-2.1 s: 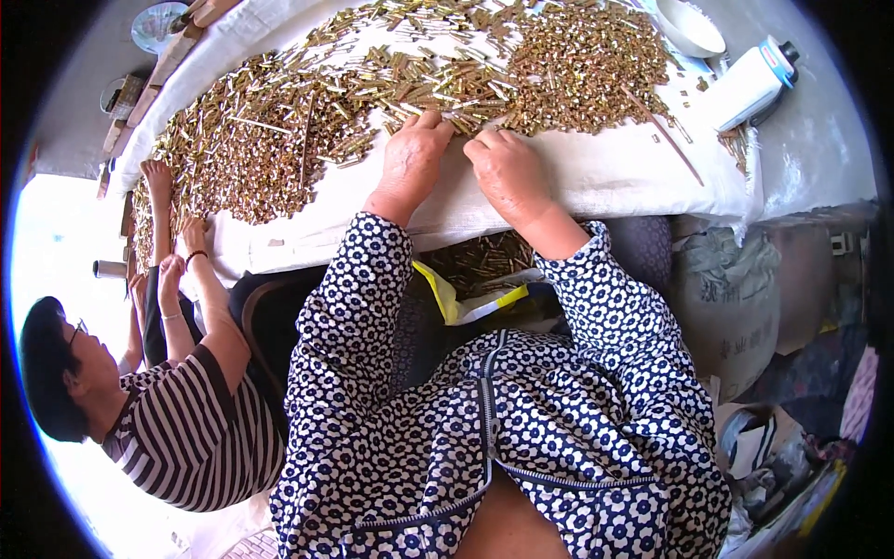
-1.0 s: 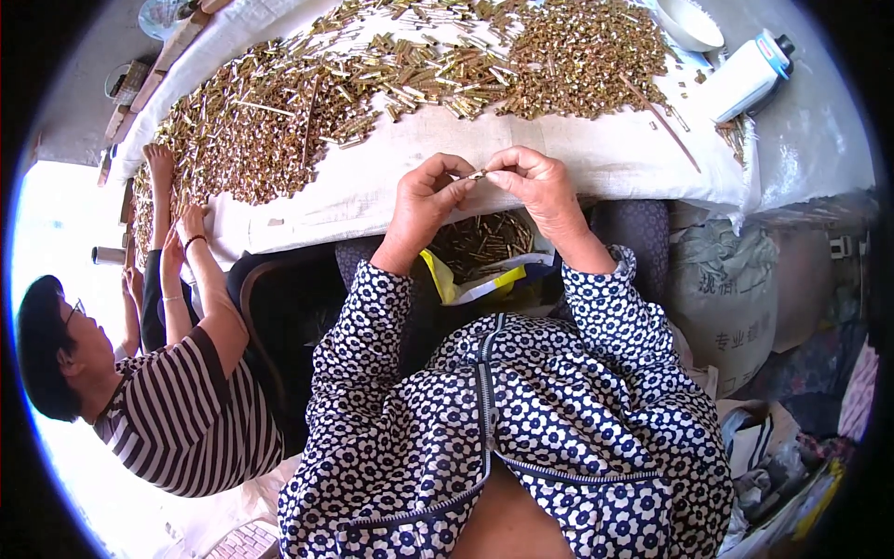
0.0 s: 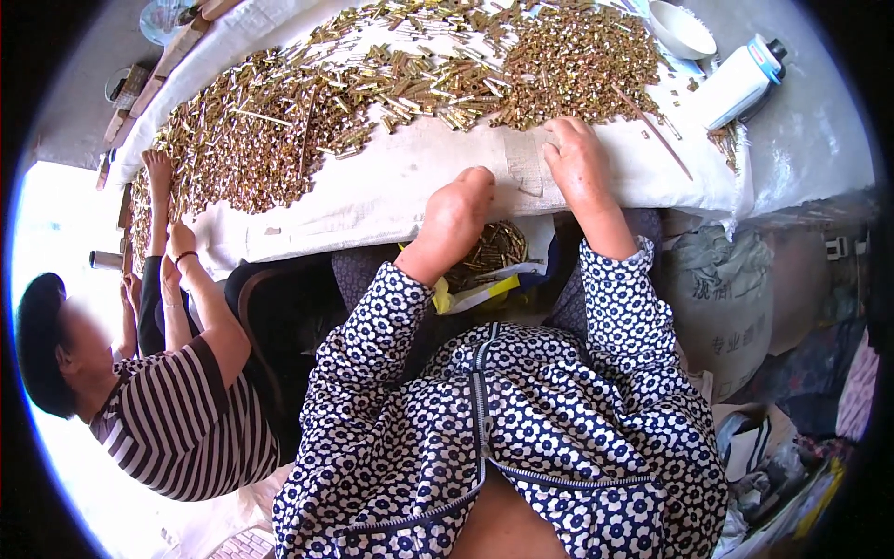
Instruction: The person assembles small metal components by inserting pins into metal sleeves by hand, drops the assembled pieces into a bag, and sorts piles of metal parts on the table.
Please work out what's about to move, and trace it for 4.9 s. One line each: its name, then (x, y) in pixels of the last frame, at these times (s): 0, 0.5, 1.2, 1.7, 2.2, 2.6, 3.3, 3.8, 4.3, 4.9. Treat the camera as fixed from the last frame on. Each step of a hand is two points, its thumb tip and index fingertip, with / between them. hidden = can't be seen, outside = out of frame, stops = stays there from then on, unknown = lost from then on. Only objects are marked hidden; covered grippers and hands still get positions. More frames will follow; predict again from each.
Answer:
handful of brass sleeves: hidden hidden (443, 163) (455, 179) (459, 186) (465, 185) (468, 188) hidden hidden (461, 151)
left hand: (485, 190)/(486, 186) (441, 129)/(446, 123) (445, 158)/(450, 150) (448, 170)/(452, 166) (452, 175)/(455, 173) (458, 174)/(461, 173) (459, 178)/(463, 178) (487, 186)/(489, 183) (450, 135)/(455, 134) (450, 156)/(447, 156)
right hand: (550, 144)/(550, 130) (534, 136)/(530, 127) (514, 160)/(511, 157) (488, 185)/(486, 176) unknown

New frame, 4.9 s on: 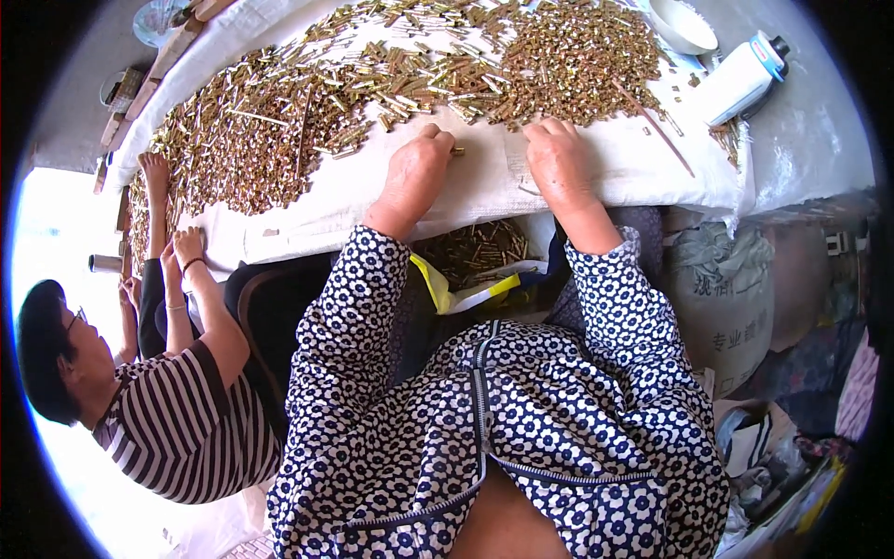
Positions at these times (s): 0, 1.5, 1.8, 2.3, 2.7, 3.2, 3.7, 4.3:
handful of brass sleeves: (457, 150) (479, 189) hidden hidden hidden hidden hidden hidden
handful of brass sleeves: hidden hidden hidden hidden (459, 98) (445, 155) (452, 166) (462, 181)
left hand: (446, 155)/(443, 155) (475, 185)/(474, 177) (487, 189)/(494, 181) (475, 198)/(475, 184) (453, 116)/(457, 111) (442, 159)/(443, 151) (455, 190)/(456, 179) (467, 185)/(468, 172)
right hand: (537, 140)/(531, 133) (493, 188)/(491, 183) (516, 171)/(513, 165) (510, 133)/(516, 123) (515, 136)/(514, 130) (512, 147)/(507, 142) (481, 175)/(478, 171) (480, 182)/(475, 176)

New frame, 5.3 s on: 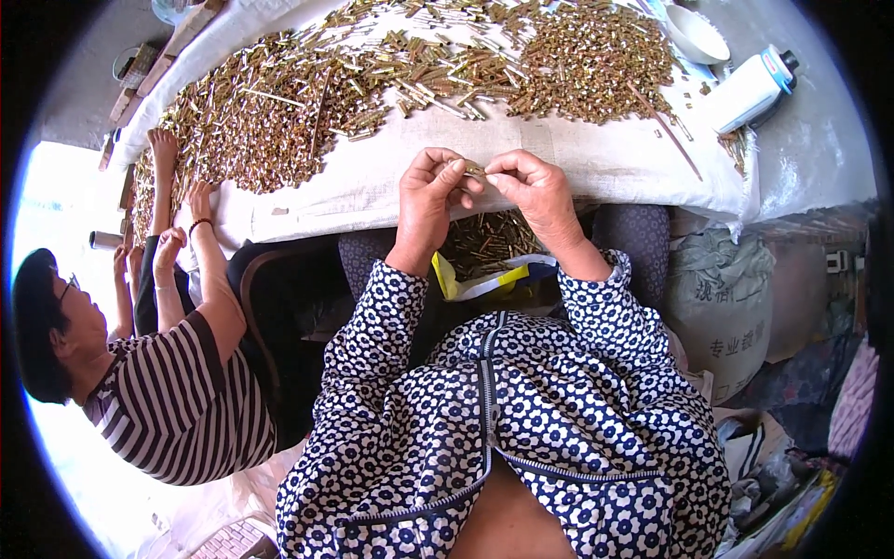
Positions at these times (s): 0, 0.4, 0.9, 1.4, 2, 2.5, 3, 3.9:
handful of brass sleeves: (469, 170) (486, 176) (479, 169) (463, 112) hidden hidden (471, 169) hidden
left hand: (460, 162)/(458, 160) (479, 175)/(476, 171) (478, 169)/(479, 162) (446, 120)/(450, 114) (465, 165)/(464, 157) (475, 176)/(472, 169) (472, 175)/(468, 167) (496, 189)/(494, 183)
right hand: (495, 179)/(491, 174) (502, 183)/(497, 178) (528, 135)/(527, 121) (530, 126)/(530, 122) (500, 160)/(497, 152) (496, 169)/(494, 161) (499, 169)/(494, 162) (565, 133)/(566, 118)

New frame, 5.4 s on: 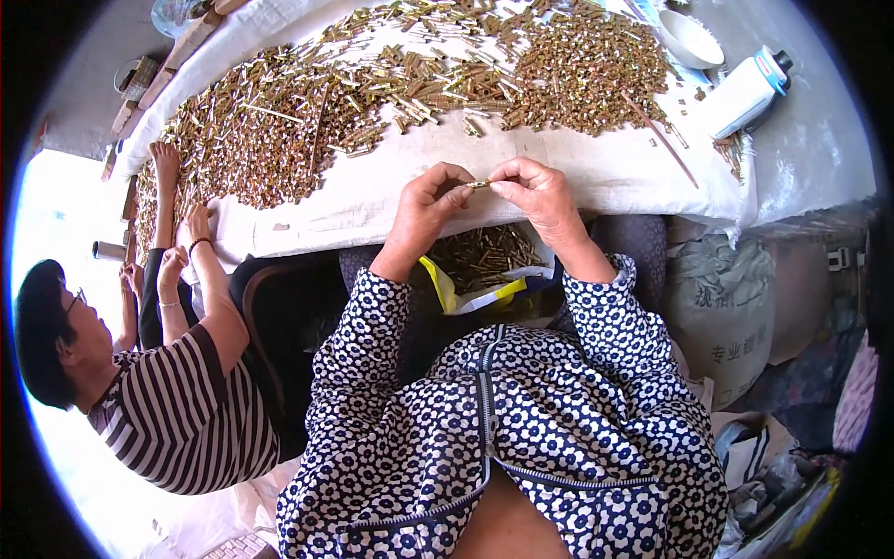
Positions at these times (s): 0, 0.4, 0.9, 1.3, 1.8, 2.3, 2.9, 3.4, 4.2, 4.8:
handful of brass sleeves: (472, 184) (474, 184) (472, 154) (470, 133) (467, 156) (470, 168) (474, 184) (474, 185) (477, 181) (479, 179)
left hand: (469, 190)/(470, 184) (471, 185)/(473, 181) (491, 194)/(495, 189) (463, 131)/(467, 125) (456, 163)/(460, 155) (468, 192)/(470, 185) (470, 188)/(469, 183) (472, 189)/(471, 184) (495, 194)/(497, 192) (485, 162)/(488, 168)
right hand: (496, 185)/(492, 181) (496, 190)/(494, 185) (541, 160)/(538, 148) (547, 140)/(544, 128) (525, 156)/(521, 154) (494, 184)/(493, 179) (498, 185)/(494, 178) (497, 188)/(494, 180) (554, 160)/(555, 156) (557, 149)/(559, 145)

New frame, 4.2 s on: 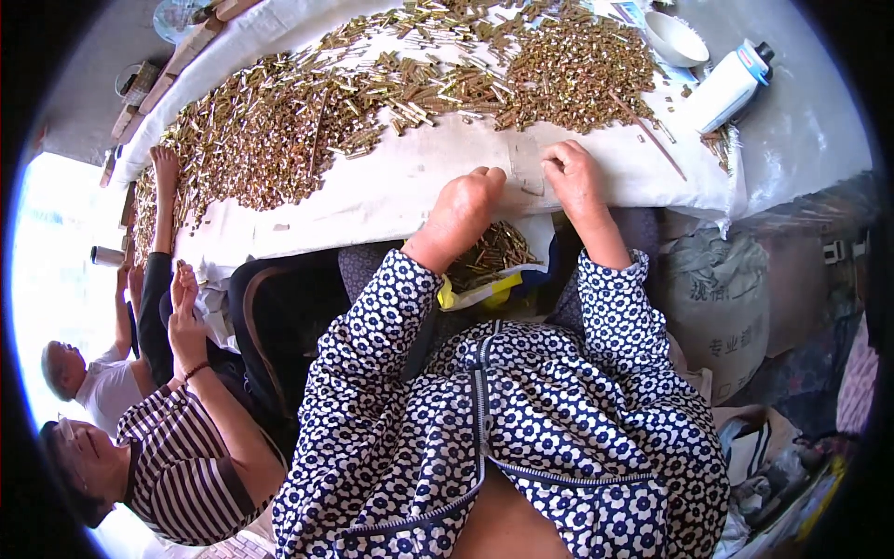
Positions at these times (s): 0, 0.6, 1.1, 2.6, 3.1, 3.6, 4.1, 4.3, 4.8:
handful of brass sleeves: (470, 182) (472, 180) (475, 177) hidden (477, 205) hidden hidden hidden hidden
left hand: (488, 194)/(490, 192) (478, 163)/(481, 169) (467, 170)/(472, 169) (499, 190)/(501, 183) (487, 175)/(491, 182) (491, 235)/(491, 227) (457, 167)/(456, 163) (458, 173)/(456, 171) (452, 172)/(450, 171)
right hand: (546, 160)/(547, 156) (549, 150)/(550, 145) (497, 182)/(496, 176) (517, 189)/(512, 177) (545, 170)/(544, 165) (542, 175)/(540, 169) (534, 185)/(539, 184) (537, 183)/(536, 176) (452, 115)/(464, 84)

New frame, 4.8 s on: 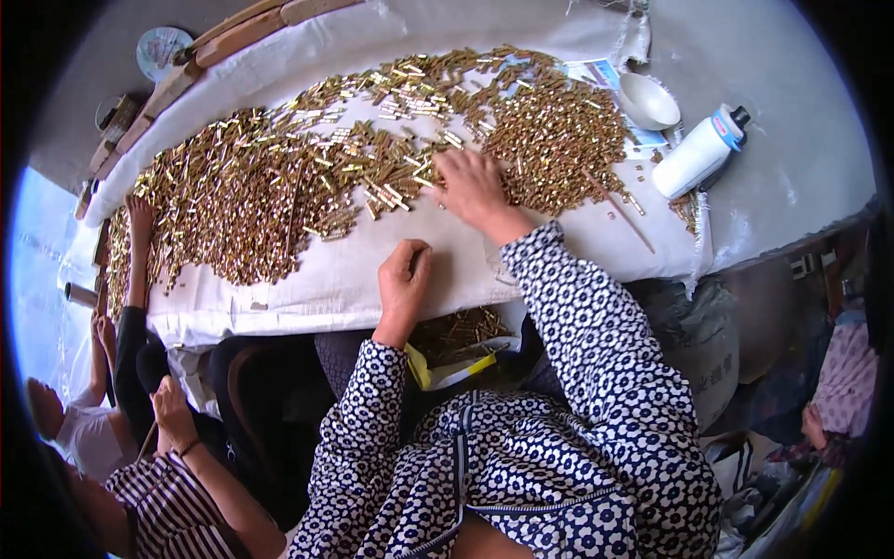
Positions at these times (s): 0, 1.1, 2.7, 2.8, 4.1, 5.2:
wooden stick: (624, 217) (614, 200) (604, 188) stops
pile of brass sleeves: (398, 164) (422, 173) (422, 173) (422, 173) (417, 171) (395, 182)
left hand: (428, 251)/(426, 249) (422, 253)/(423, 253) (426, 293)/(424, 289) (425, 293)/(423, 289) (443, 294)/(440, 286) (445, 277)/(442, 272)
right hand: (427, 190)/(439, 158) (621, 227)/(622, 223) (563, 89)/(581, 84) (558, 87)/(575, 81) (458, 72)/(472, 60) (379, 170)/(379, 149)

